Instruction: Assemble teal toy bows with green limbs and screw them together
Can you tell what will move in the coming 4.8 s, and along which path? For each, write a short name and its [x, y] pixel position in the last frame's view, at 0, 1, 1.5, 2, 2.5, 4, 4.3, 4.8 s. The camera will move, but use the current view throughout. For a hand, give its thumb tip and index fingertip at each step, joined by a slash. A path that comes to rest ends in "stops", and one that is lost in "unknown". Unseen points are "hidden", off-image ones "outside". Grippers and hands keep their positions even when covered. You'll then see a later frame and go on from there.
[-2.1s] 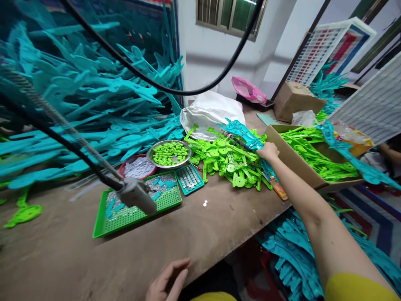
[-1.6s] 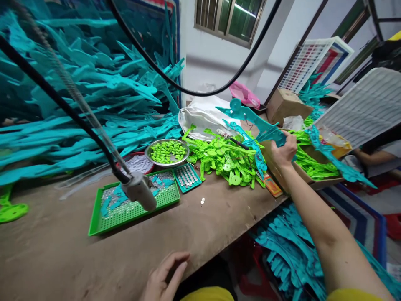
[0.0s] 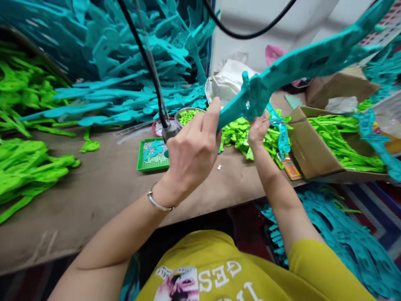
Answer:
teal toy bow half: [266, 85] [174, 191] [174, 189] [174, 189] [173, 191] [165, 190] stops
left hand: [219, 130]/[218, 104] [158, 206]/[161, 189] [158, 204]/[162, 189] [157, 205]/[162, 190] [157, 207]/[162, 192] [192, 186]/[194, 178] [191, 187]/[193, 181] [190, 193]/[194, 183]
right hand: [265, 110]/[251, 109] [226, 209]/[222, 205] [221, 168]/[219, 170] [219, 171]/[217, 171] [218, 170]/[217, 171] [199, 180]/[196, 181] [197, 186]/[188, 185] [194, 194]/[188, 192]

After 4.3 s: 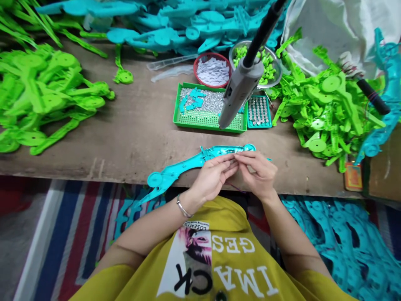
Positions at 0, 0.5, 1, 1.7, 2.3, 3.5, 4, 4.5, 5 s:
thin LED wire string: [228, 183] [228, 183] [228, 183] [228, 183] [228, 183] [223, 183] [231, 183] [247, 181] [283, 187]
left hand: [233, 162]/[238, 156] [231, 168]/[235, 158] [201, 171]/[201, 148] [187, 166]/[196, 152] [190, 166]/[197, 153] [203, 174]/[208, 165] [228, 183]/[229, 182] [240, 169]/[240, 169] [239, 166]/[235, 163]
right hand: [240, 163]/[231, 160] [233, 169]/[227, 166] [232, 152]/[229, 152] [251, 137]/[244, 134] [251, 130]/[249, 129] [222, 184]/[223, 181] [232, 183]/[230, 182] [247, 199]/[246, 187] [275, 196]/[268, 192]

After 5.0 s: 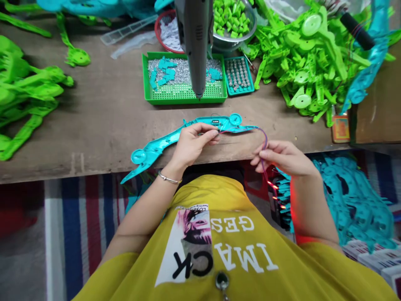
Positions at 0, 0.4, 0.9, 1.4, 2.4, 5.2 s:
thin LED wire string: [265, 142] [248, 126] [233, 129] [220, 135] [225, 149] [210, 159]
left hand: [219, 131]/[216, 130] [217, 128]/[211, 124] [216, 128]/[212, 125] [216, 130]/[213, 127] [222, 176]/[224, 176] [204, 208]/[208, 215]
right hand: [259, 153]/[253, 153] [247, 122]/[243, 123] [231, 126]/[228, 127] [220, 130]/[219, 130] [229, 135]/[224, 134] [206, 197]/[187, 198]

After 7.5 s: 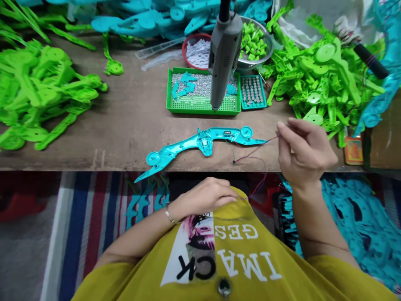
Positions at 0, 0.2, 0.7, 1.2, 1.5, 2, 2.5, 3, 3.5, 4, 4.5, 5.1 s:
thin LED wire string: [258, 157] [235, 163] [220, 164] [204, 160] [212, 160] [226, 159] [216, 139] [216, 144] [208, 146] [205, 146] [203, 145] [207, 147]
left hand: [235, 204]/[239, 200] [231, 167]/[235, 170] [205, 156]/[210, 153] [197, 159]/[200, 150] [197, 162]/[208, 146] [193, 151]/[188, 127] [190, 146]/[193, 131] [191, 148]/[196, 133] [200, 148]/[198, 148] [193, 145]/[192, 146] [187, 143]/[186, 145] [186, 150]/[186, 151]
right hand: [279, 140]/[274, 128] [250, 183]/[237, 183] [229, 183]/[220, 182] [211, 164]/[210, 152] [200, 167]/[199, 144] [222, 137]/[222, 140] [217, 138]/[221, 143] [222, 144]/[220, 147] [216, 145]/[215, 148] [218, 149]/[212, 143] [214, 148]/[215, 142] [217, 147]/[216, 138]

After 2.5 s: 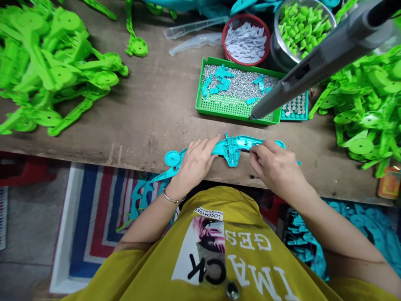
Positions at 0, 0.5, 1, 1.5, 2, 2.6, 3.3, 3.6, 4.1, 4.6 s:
teal toy bow half: [231, 150] [232, 153] [235, 156] [234, 157] [234, 157] [239, 158] [252, 159] [252, 158] [263, 165] [263, 165]
thin LED wire string: [249, 153] [245, 155] [236, 156] [233, 157] [231, 156] [234, 157] [240, 156] [226, 155] [211, 157] [209, 157]
left hand: [216, 154]/[222, 137] [218, 156]/[226, 141] [227, 158]/[224, 156] [221, 155]/[221, 157] [215, 152]/[215, 155] [213, 159]/[213, 161] [217, 159]/[217, 159] [172, 156]/[170, 156] [159, 153]/[156, 157] [170, 147]/[168, 151]
right hand: [252, 153]/[253, 157] [253, 158]/[249, 160] [245, 156]/[241, 158] [247, 161]/[240, 153] [242, 159]/[244, 152] [245, 158]/[243, 146] [263, 150]/[253, 145] [263, 150]/[254, 144] [257, 171]/[258, 170] [263, 165]/[263, 167]

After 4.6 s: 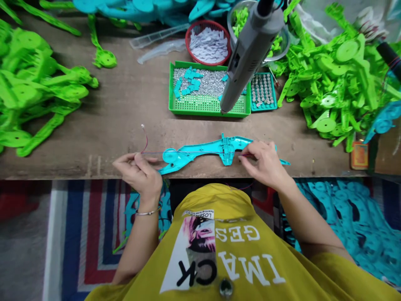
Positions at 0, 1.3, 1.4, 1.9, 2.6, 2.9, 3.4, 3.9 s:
teal toy bow half: [227, 150] [227, 150] [237, 150] [240, 149] [242, 151] [241, 149] [241, 147] [252, 143]
thin LED wire string: [188, 155] [185, 151] [218, 150] [227, 151] [227, 148] [226, 145] [227, 145] [235, 142]
green plastic bow limb: [101, 53] [101, 53] [101, 53] [101, 53] [148, 115] [164, 138] [172, 151] [187, 147]
left hand: [147, 150]/[146, 155] [174, 158]/[167, 143] [162, 140]/[165, 136] [127, 92]/[135, 85] [153, 128]/[166, 116] [168, 145]/[182, 138] [172, 157]/[188, 150] [188, 155]/[206, 154]
right hand: [240, 156]/[242, 158] [188, 150]/[194, 154] [205, 145]/[208, 145] [213, 143]/[215, 143] [212, 140]/[213, 141] [213, 137]/[214, 139] [214, 136]/[214, 138] [224, 132]/[224, 134]

